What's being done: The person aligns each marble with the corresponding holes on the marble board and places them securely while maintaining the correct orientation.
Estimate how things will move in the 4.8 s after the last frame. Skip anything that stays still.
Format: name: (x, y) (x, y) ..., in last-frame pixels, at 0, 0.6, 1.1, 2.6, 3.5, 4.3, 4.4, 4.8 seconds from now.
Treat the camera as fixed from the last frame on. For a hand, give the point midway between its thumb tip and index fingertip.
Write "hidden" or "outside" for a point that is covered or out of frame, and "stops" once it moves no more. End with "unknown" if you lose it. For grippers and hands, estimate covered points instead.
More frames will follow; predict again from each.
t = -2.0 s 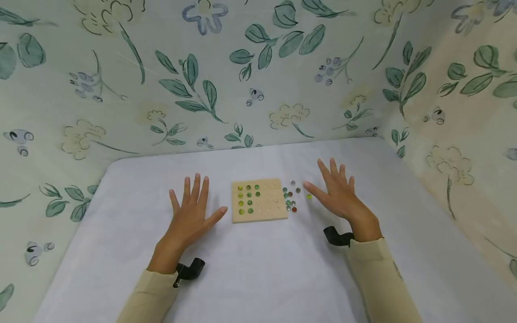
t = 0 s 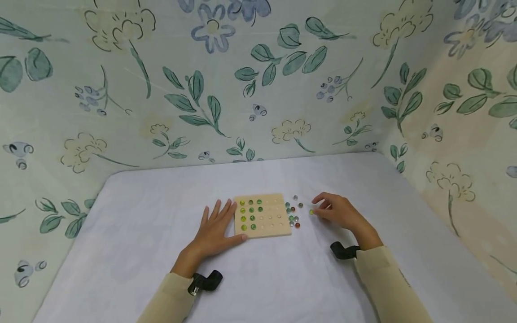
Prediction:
yellow glass marble: (311, 212) (311, 212) (312, 211) (311, 210) (285, 207) (268, 211) (266, 212) (261, 215)
right hand: (318, 209) (316, 212) (317, 212) (316, 211) (289, 209) (273, 213) (271, 215) (266, 217)

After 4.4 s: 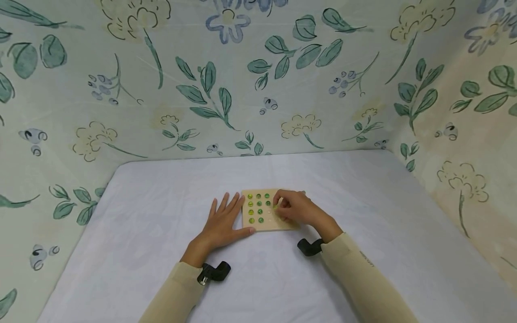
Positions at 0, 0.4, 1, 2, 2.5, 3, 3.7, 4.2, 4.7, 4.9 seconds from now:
right hand: (280, 210) (275, 212) (274, 213) (274, 213) (274, 213) (277, 211) (295, 209) (302, 213) (307, 216) (308, 218)

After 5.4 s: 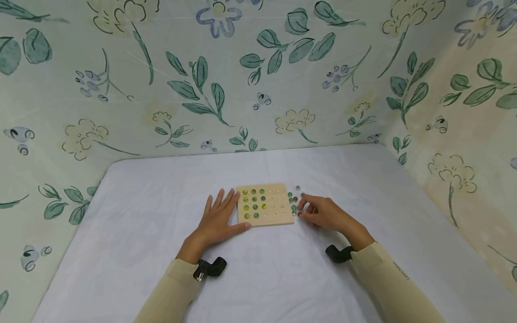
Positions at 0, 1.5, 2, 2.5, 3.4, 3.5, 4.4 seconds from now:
red glass marble: (300, 214) (301, 215) (300, 215) (299, 214) (290, 212) (288, 211) (272, 210)
right hand: (304, 215) (305, 217) (304, 217) (304, 216) (295, 215) (294, 215) (276, 214)

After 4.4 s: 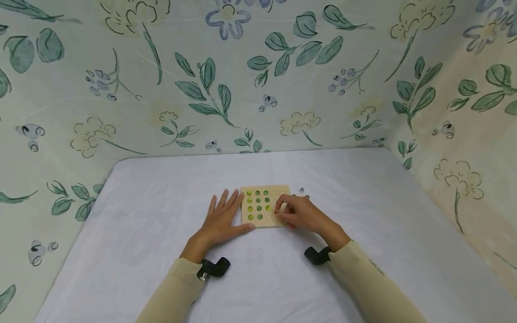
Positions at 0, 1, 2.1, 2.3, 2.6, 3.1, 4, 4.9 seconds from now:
right hand: (281, 216) (275, 220) (274, 219) (275, 218) (278, 219) (287, 219) (310, 207) (312, 198)

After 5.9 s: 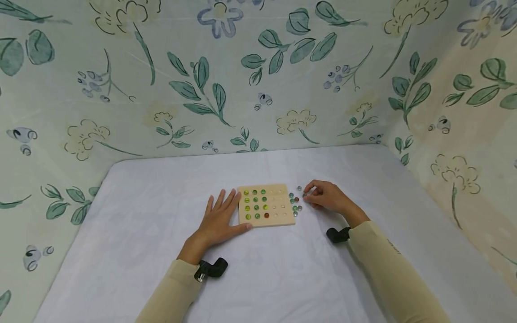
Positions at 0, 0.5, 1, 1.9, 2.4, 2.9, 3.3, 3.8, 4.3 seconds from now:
dark brown glass marble: (305, 196) (304, 196) (305, 195) (296, 199) (285, 207) (280, 210) (278, 210) (276, 212) (277, 214)
right hand: (309, 197) (310, 197) (310, 196) (298, 201) (290, 209) (285, 213) stops

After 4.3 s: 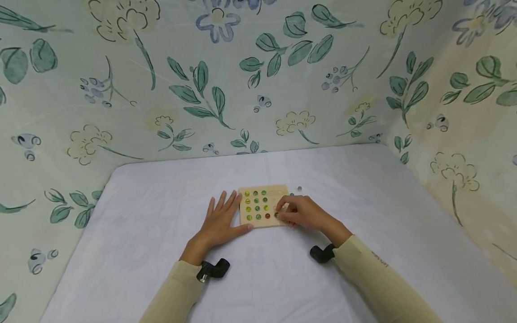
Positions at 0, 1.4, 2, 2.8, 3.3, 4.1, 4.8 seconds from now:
right hand: (282, 215) (300, 198) (302, 199) (301, 201) (302, 202) (303, 201) (296, 208)

